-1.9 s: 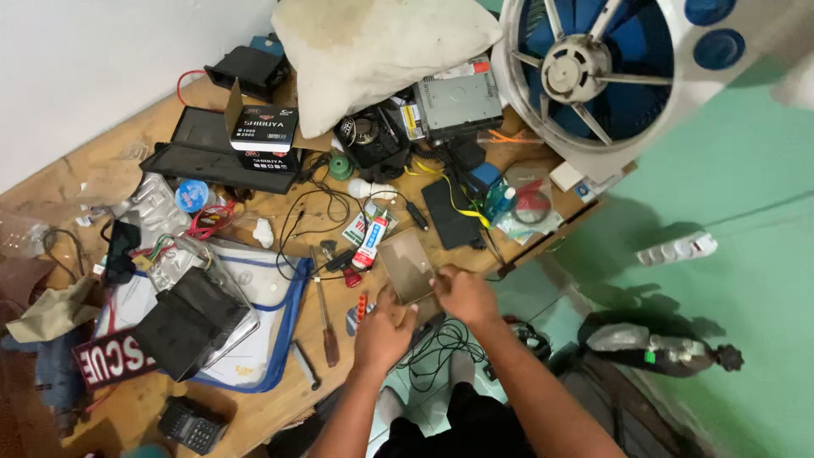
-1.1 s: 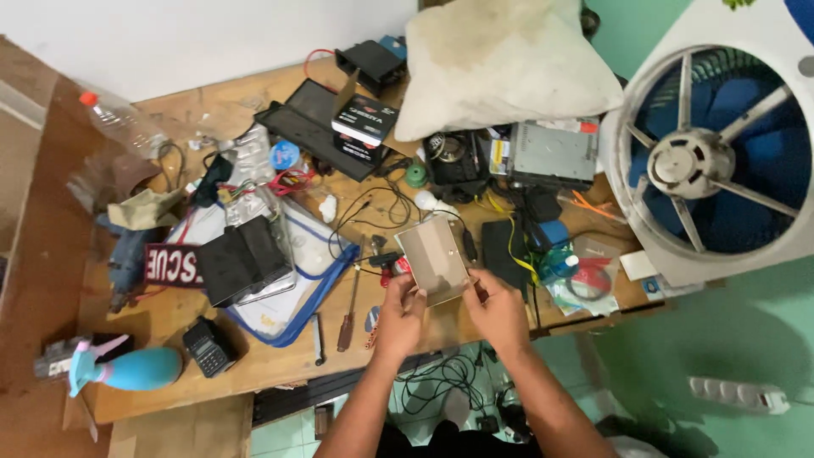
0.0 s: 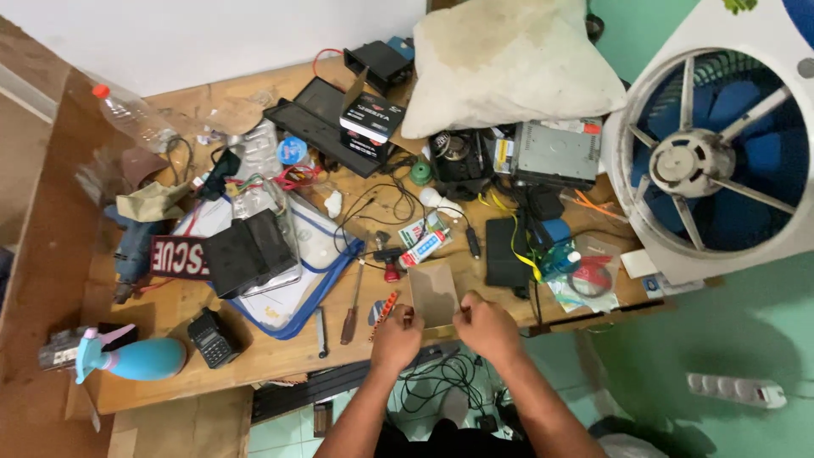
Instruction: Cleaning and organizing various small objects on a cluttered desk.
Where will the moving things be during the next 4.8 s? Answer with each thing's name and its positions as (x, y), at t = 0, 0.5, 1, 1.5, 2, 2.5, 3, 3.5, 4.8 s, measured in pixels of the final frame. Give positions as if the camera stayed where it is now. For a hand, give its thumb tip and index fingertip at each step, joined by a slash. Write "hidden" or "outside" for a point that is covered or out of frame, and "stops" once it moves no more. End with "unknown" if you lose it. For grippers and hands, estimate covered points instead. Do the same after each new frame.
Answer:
flat black plastic case: (506, 252) (506, 252) (509, 251) (502, 238) (465, 250) (363, 278) (318, 300) (402, 284) outside
yellow lanyard strap: (515, 242) (515, 242) (515, 242) (515, 242) (511, 235) (450, 250) (445, 266) (454, 260) (454, 260)
left hand: (418, 315)/(414, 315) (429, 304)/(411, 291) (507, 277)/(493, 266) (493, 263)/(485, 257) (443, 266)/(438, 258) (349, 292)/(343, 277) (294, 296)/(301, 288) (370, 286)/(371, 281) outside
right hand: (458, 314)/(467, 312) (501, 298)/(511, 294) (518, 288)/(531, 285) (507, 275)/(514, 274) (474, 260)/(478, 276) (354, 308)/(364, 323) (331, 328)/(329, 323) (511, 303)/(524, 299) (97, 379)/(97, 376)

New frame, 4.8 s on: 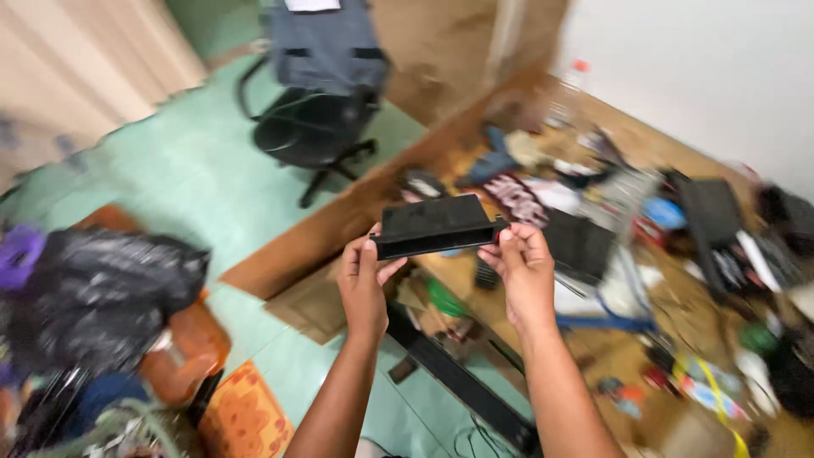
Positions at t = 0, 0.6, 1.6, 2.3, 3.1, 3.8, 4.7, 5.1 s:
flat black plastic case: (435, 226) outside outside outside outside hidden hidden hidden
left hand: (366, 244)/(379, 237) outside/(10, 384) outside outside (85, 405)/(73, 400) (364, 303)/(362, 286) (502, 295)/(506, 280) (582, 341)/(584, 325)
right hand: (507, 234)/(504, 231) (146, 269)/(156, 279) (123, 429)/(127, 423) outside (111, 387)/(118, 369) (411, 307)/(421, 297) (566, 354)/(579, 354) (628, 381)/(644, 379)

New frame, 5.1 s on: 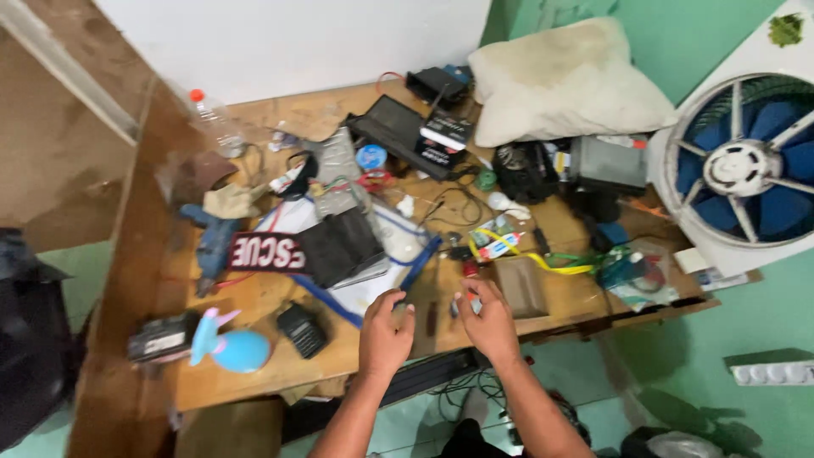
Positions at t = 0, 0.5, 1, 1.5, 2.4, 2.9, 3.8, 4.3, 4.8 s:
white, red and blue glue tube: (499, 246) (499, 246) (512, 238) (520, 222) (510, 152) (367, 242) outside (150, 440) (183, 405)
left hand: (410, 307)/(401, 294) (506, 264)/(501, 259) (508, 240)/(504, 229) (520, 232)/(511, 215) (530, 161)/(513, 149) (389, 254)/(372, 235) outside outside/(135, 455) (181, 422)/(188, 416)
right hand: (460, 296)/(465, 282) (551, 258)/(556, 249) (521, 243)/(515, 227) (526, 230)/(519, 215) (519, 178)/(520, 166) (398, 266)/(383, 238) outside (188, 443)/(194, 446) (214, 404)/(221, 417)

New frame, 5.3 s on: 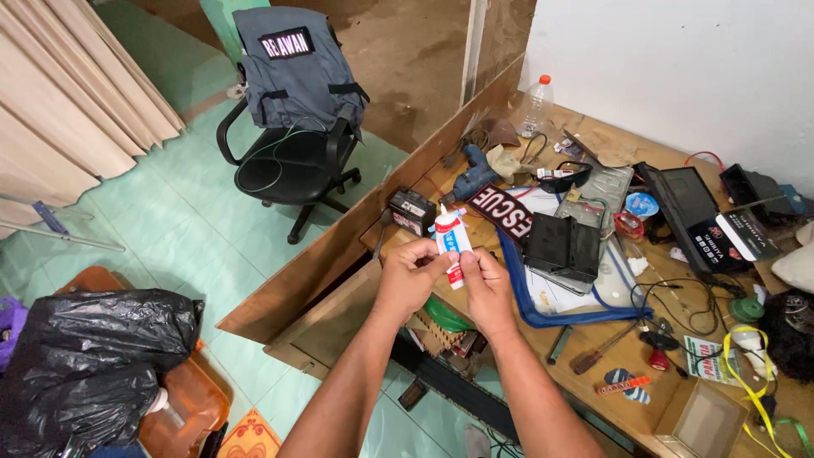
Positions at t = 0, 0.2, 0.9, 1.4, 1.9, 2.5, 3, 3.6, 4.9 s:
white, red and blue glue tube: (453, 244) (452, 239) (498, 276) (524, 312) (423, 260) (400, 252) (336, 275) (252, 375) outside
left hand: (454, 257)/(454, 260) (453, 255)/(452, 259) (489, 296)/(486, 298) (511, 325)/(509, 326) (413, 277)/(415, 273) (388, 255)/(389, 259) (305, 272)/(302, 270) (183, 399)/(185, 395) outside
right hand: (466, 255)/(457, 268) (466, 255)/(457, 269) (505, 296)/(502, 292) (530, 327)/(530, 316) (428, 284)/(424, 273) (405, 253)/(399, 243) (322, 268)/(318, 263) (202, 375)/(198, 373) outside

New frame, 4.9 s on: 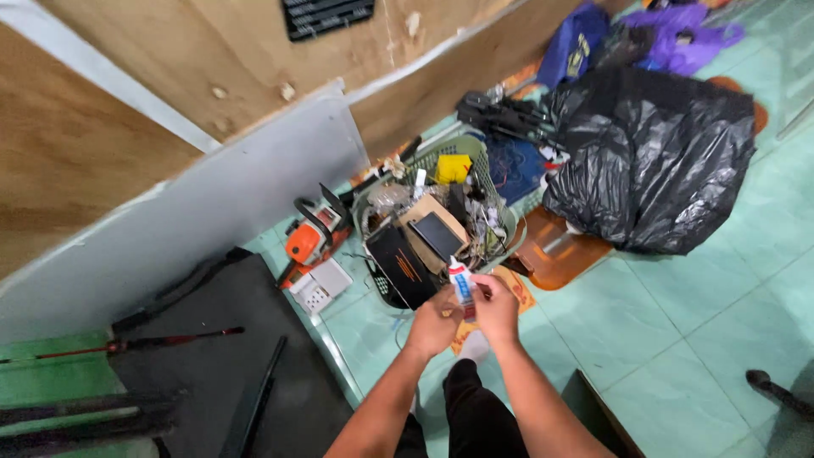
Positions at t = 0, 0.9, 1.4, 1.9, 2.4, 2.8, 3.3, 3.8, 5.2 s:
white, red and blue glue tube: (462, 286) (435, 234) stops
left hand: (459, 311)/(452, 286) (452, 255)/(441, 238) (566, 305)/(570, 269) outside outside outside outside outside outside
right hand: (473, 287)/(473, 278) (460, 251)/(462, 242) (592, 310)/(609, 303) outside outside outside outside outside outside

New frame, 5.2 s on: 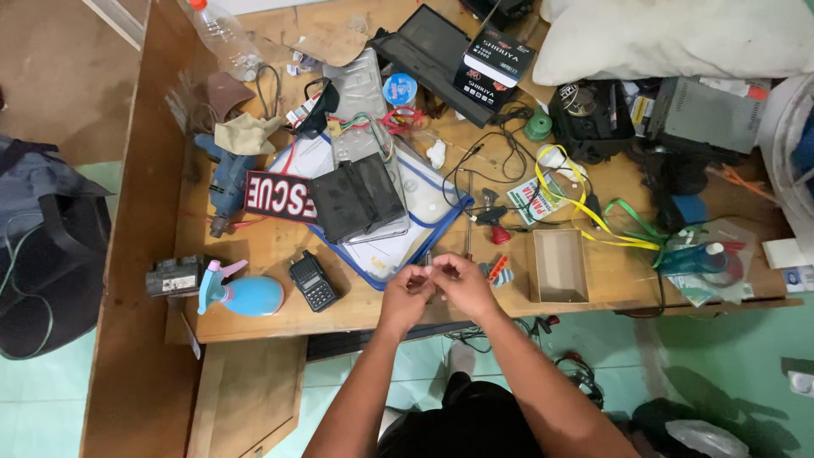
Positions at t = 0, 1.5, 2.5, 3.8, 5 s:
long screwdriver with brown handle: (467, 252) (329, 267) (60, 454) outside outside
short gray metal tool: (429, 265) (343, 275) (84, 453) outside outside
left hand: (436, 281)/(431, 275) (338, 275)/(342, 272) outside/(64, 450) outside outside
right hand: (431, 271)/(431, 266) (345, 308)/(340, 286) outside/(104, 450) outside outside

